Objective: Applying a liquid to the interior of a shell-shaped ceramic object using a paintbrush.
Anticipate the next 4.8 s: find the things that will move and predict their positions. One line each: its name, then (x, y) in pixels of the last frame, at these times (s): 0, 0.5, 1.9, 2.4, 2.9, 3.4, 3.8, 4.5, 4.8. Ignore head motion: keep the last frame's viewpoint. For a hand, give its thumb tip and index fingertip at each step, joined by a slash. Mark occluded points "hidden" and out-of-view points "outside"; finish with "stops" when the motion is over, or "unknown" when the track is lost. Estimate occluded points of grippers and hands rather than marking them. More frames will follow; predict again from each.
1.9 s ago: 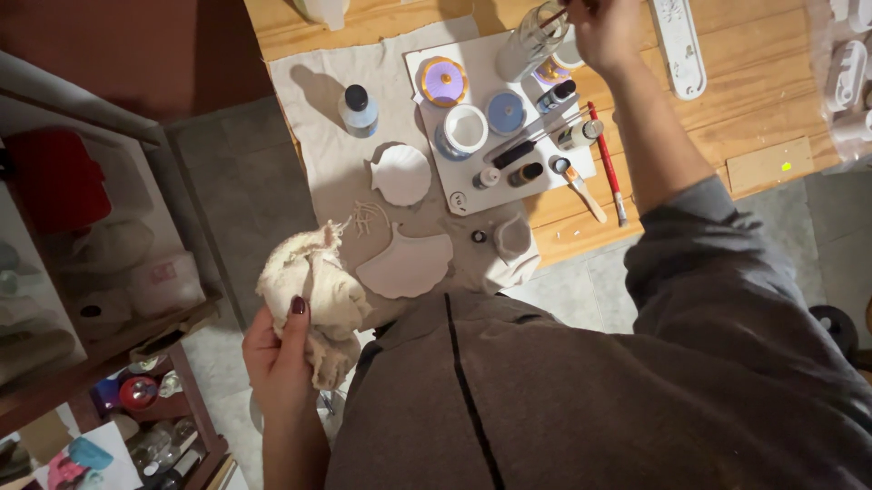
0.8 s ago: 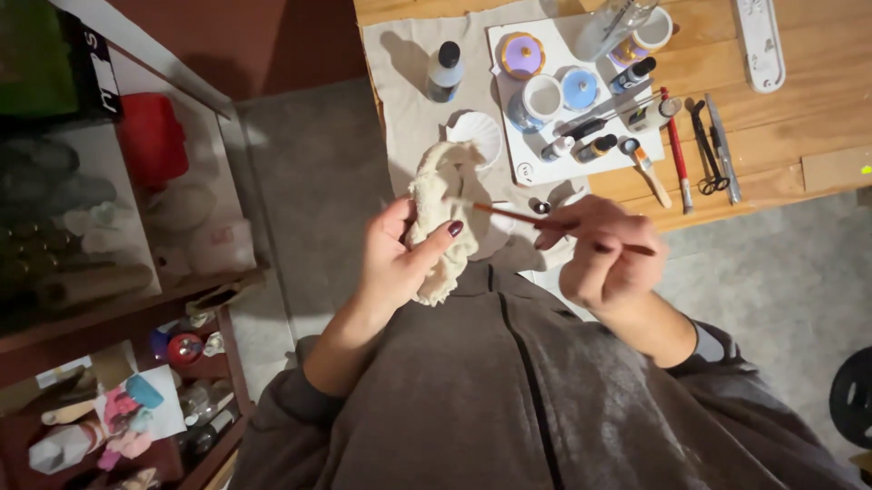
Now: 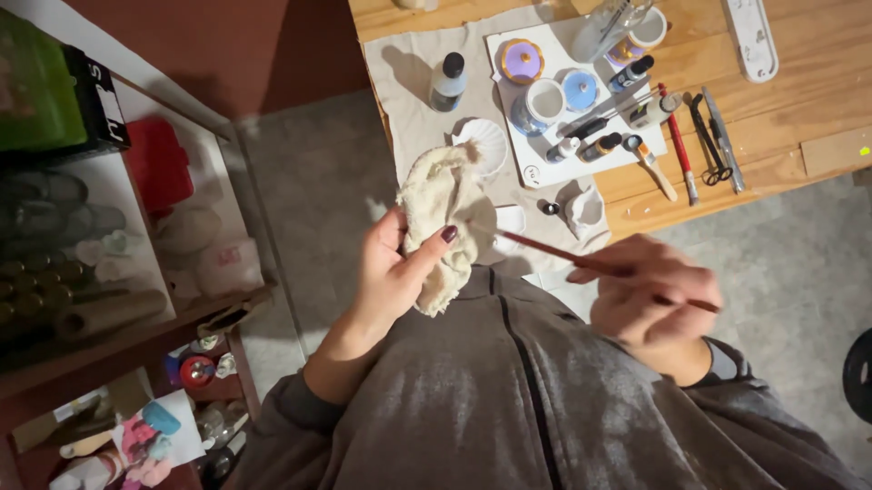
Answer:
cream cloth rag: (446, 220) (452, 246) (503, 274) (511, 276) (362, 66) (418, 61) stops
thin red-brown paintbrush: (593, 265) (584, 195) (613, 255) (643, 246) (703, 218) (676, 215) (663, 221) (579, 114) (709, 90)
white shell-shaped ceramic dish: (482, 144) (482, 144) (482, 144) (482, 144) (482, 144) (554, 53) (586, 17) (731, 73) (768, 66)
left hand: (448, 235)/(447, 211) (444, 254)/(455, 227) (510, 271)/(509, 256) (503, 273)/(502, 258) (362, 53)/(351, 48) (496, 164)/(479, 102) (495, 125)/(486, 87) (521, 184)/(539, 128) (508, 156)/(528, 110)
right hand: (660, 288)/(655, 265) (665, 173)/(637, 182) (601, 259)/(600, 253) (649, 245)/(647, 243) (702, 212)/(710, 217) (677, 210)/(681, 214) (663, 217)/(661, 212) (524, 215)/(569, 114) (546, 220)/(664, 121)

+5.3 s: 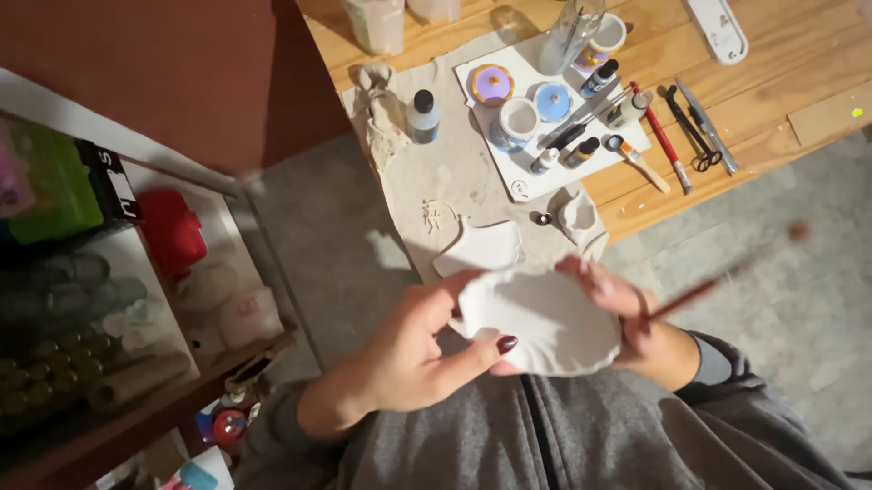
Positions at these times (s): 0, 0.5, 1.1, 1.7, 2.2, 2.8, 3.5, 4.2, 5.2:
thin red-brown paintbrush: (708, 286) (497, 247) (645, 178) (595, 158) (641, 147) (698, 233) (670, 256) (665, 271) (670, 280)
white shell-shaped ceramic dish: (537, 321) (508, 268) (572, 172) (562, 167) (576, 160) (698, 166) (726, 217) (734, 223) (715, 227)
left hand: (499, 336)/(516, 272) (429, 284)/(469, 267) (450, 203)/(508, 199) (459, 206)/(504, 196) (464, 201)/(512, 189) (511, 163)/(581, 144) (528, 176)/(602, 156) (544, 181)/(614, 166) (537, 182)/(607, 178)
right hand: (628, 325)/(596, 286) (476, 359)/(484, 248) (642, 175)/(632, 171) (586, 155)/(581, 153) (641, 141)/(626, 145) (682, 210)/(670, 197) (650, 245)/(648, 237) (656, 257)/(655, 244) (651, 266)/(648, 258)

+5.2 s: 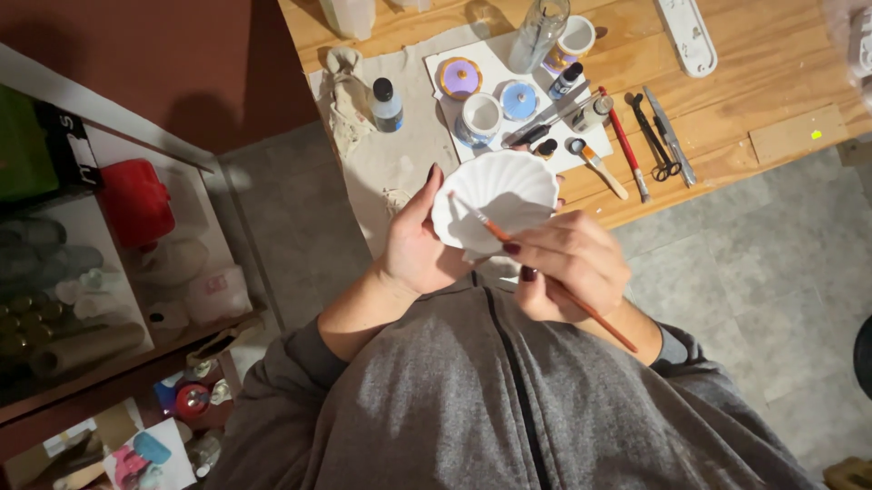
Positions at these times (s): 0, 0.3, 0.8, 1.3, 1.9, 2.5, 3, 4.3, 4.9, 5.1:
thin red-brown paintbrush: (542, 272) (535, 279) (546, 263) (546, 254) (567, 252) (578, 238) (569, 248) (556, 136) (546, 215) (537, 218)
white shell-shaped ceramic dish: (495, 203) (494, 205) (490, 203) (484, 192) (486, 197) (484, 192) (478, 195) (424, 183) (436, 181) (433, 181)
left hand: (432, 166)/(506, 165) (434, 167)/(512, 165) (430, 170)/(505, 164) (425, 170)/(496, 150) (432, 180)/(497, 141) (430, 177)/(494, 135) (428, 186)/(482, 139) (374, 170)/(435, 146) (390, 173)/(438, 140) (389, 171)/(436, 135)
right hand: (525, 257)/(522, 248) (521, 260)/(518, 252) (528, 253)/(523, 241) (539, 237)/(538, 223) (554, 234)/(552, 223) (562, 228)/(562, 216) (567, 221)/(567, 211) (550, 138)/(544, 131) (520, 197)/(515, 188) (519, 197)/(514, 189)

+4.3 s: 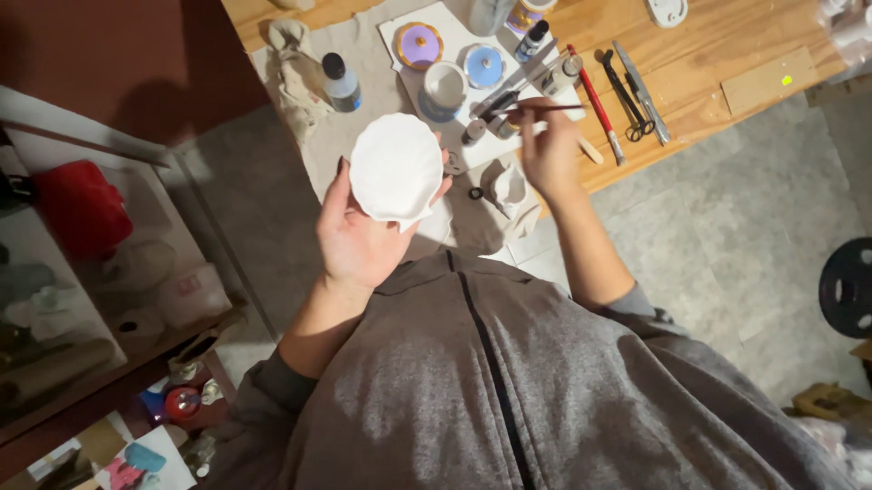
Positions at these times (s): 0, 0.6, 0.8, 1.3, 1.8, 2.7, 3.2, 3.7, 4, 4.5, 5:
thin red-brown paintbrush: (534, 109) (527, 201) (518, 204) (525, 202) (532, 200) (515, 217) (525, 212) (519, 212) (532, 203) (517, 212) (526, 207)
white shell-shaped ceramic dish: (396, 170) (409, 168) (406, 169) (408, 167) (411, 171) (405, 166) (406, 169) (411, 170) stops
left hand: (340, 159)/(405, 128) (357, 162)/(408, 121) (356, 160)/(406, 117) (357, 162)/(402, 113) (360, 163)/(403, 112) (347, 160)/(410, 122) (345, 162)/(414, 127) (352, 164)/(415, 129) (351, 165)/(415, 132) (353, 164)/(419, 133) (354, 166)/(420, 139)
right hand: (528, 112)/(522, 104) (500, 182)/(494, 173) (498, 182)/(493, 174) (500, 186)/(491, 177) (493, 189)/(486, 185) (497, 188)/(492, 179) (493, 196)/(490, 186) (502, 189)/(498, 180) (498, 190)/(494, 181) (504, 187)/(499, 181) (505, 186)/(499, 177)

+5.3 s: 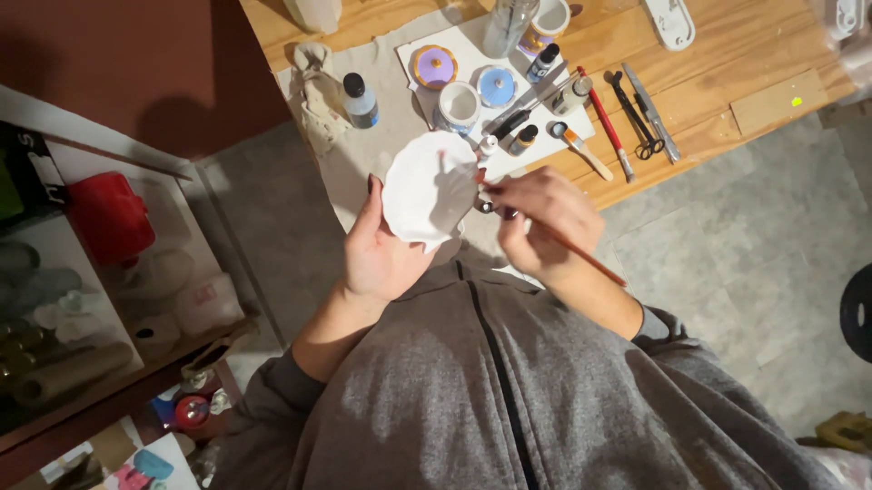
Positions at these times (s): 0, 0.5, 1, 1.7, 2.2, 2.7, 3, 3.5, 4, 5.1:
thin red-brown paintbrush: (534, 218) (526, 216) (531, 221) (528, 223) (534, 224) (506, 250) (508, 258) (525, 246) (586, 113) (637, 161)
white shell-shaped ceramic dish: (431, 188) (430, 186) (432, 193) (438, 197) (440, 196) (445, 196) (445, 200) (453, 207) (395, 178) (413, 156)
left hand: (370, 178)/(431, 155) (373, 178)/(435, 157) (372, 176)/(442, 152) (378, 178)/(448, 155) (379, 178)/(446, 154) (384, 180)/(451, 163) (384, 181)/(455, 167) (394, 182)/(459, 173) (343, 163)/(404, 143) (351, 135)/(424, 118)
right hand: (506, 201)/(503, 193) (510, 198)/(503, 188) (502, 203)/(496, 194) (501, 208)/(496, 197) (511, 203)/(507, 196) (491, 227)/(487, 218) (484, 239)/(476, 233) (493, 241)/(482, 238) (572, 113)/(567, 111) (574, 146)/(576, 140)

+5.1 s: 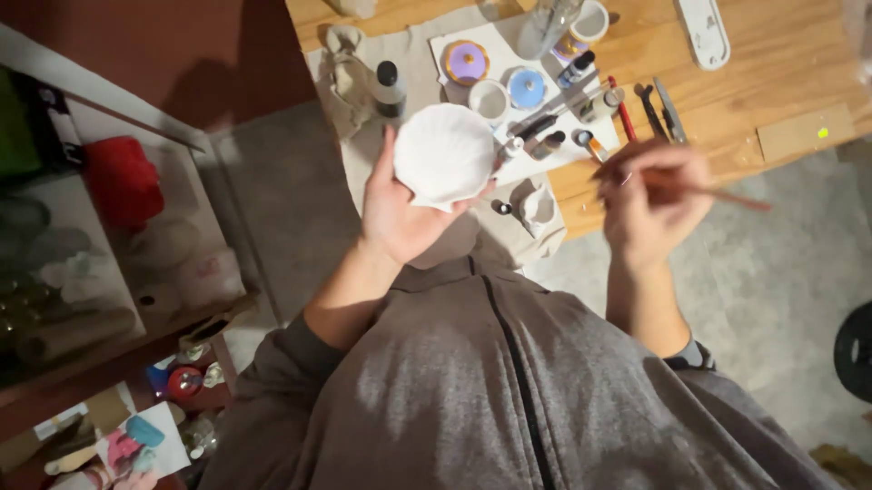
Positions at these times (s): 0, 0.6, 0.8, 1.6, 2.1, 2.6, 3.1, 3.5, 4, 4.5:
thin red-brown paintbrush: (674, 185) (527, 218) (524, 224) (529, 244) (540, 252) (525, 251) (536, 259) (533, 264) (525, 259) (535, 202)
white shell-shaped ceramic dish: (444, 155) (474, 180) (475, 185) (482, 195) (487, 207) (482, 198) (480, 198) (481, 197) (478, 194) (466, 189)
left hand: (385, 128)/(460, 118) (433, 140)/(495, 138) (432, 141)/(494, 143) (444, 148)/(500, 154) (449, 153)/(504, 162) (440, 153)/(492, 156) (438, 152)/(492, 155) (435, 150)/(489, 156) (434, 152)/(488, 156) (421, 151)/(479, 147)
right hand: (611, 163)/(614, 157) (513, 218)/(502, 209) (511, 223)/(503, 211) (514, 233)/(501, 225) (520, 242)/(499, 237) (515, 244)/(500, 233) (515, 243)/(507, 234) (514, 243)/(509, 234) (508, 253)/(497, 242) (581, 214)/(574, 213)

